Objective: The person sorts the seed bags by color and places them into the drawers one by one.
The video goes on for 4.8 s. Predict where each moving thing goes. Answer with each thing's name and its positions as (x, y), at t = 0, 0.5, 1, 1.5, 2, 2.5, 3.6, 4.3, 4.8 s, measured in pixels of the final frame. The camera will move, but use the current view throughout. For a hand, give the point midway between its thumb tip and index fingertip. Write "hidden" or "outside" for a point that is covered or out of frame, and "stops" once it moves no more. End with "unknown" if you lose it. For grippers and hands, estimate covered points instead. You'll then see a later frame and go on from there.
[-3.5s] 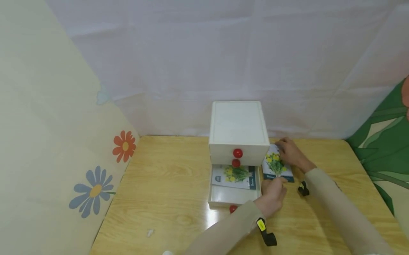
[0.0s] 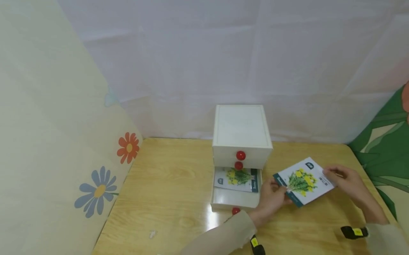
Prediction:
seed packet with yellow flower picture: (304, 182) (307, 184) (302, 186) (296, 190) (288, 192) (280, 192) (264, 190) (253, 193) (243, 191)
left hand: (288, 186) (287, 186) (280, 185) (273, 188) (264, 188) (257, 187) (239, 187) (228, 191) (221, 193)
right hand: (329, 171) (335, 180) (331, 187) (324, 194) (318, 197) (310, 197) (292, 195) (280, 196) (271, 196)

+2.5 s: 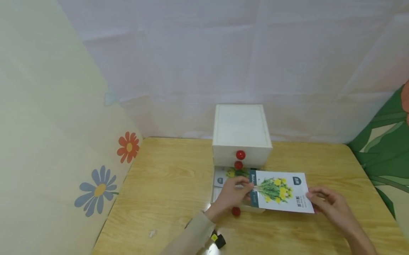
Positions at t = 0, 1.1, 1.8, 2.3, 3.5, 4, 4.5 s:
seed packet with yellow flower picture: (280, 191) (263, 190) (252, 192) (243, 191) (239, 184) stops
left hand: (256, 187) (239, 186) (228, 191) (221, 193) (216, 191) (216, 192) (215, 195)
right hand: (310, 197) (292, 194) (280, 196) (271, 196) (266, 196) (265, 199) (263, 201)

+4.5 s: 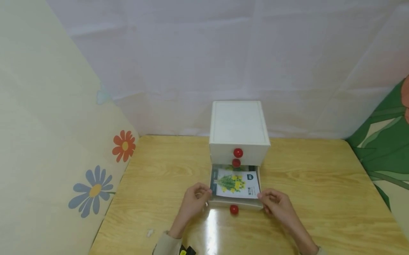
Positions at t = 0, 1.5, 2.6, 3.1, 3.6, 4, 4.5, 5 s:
white drawer with red knob: (235, 200) (235, 200) (235, 200) (236, 198) (235, 196) (235, 195) (236, 194) (237, 191)
left hand: (213, 194) (209, 172) (211, 138) stops
right hand: (261, 198) (250, 215) (239, 218) (235, 216) (235, 215) (235, 214) (235, 210) (237, 203)

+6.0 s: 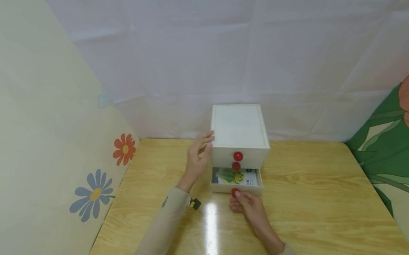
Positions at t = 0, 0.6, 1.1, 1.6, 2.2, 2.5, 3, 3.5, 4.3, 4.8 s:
white drawer with red knob: (236, 186) (236, 184) (236, 182) (236, 178) (236, 174) stops
right hand: (236, 196) (236, 194) (236, 191) (237, 187) (237, 183) (236, 181) (237, 180) stops

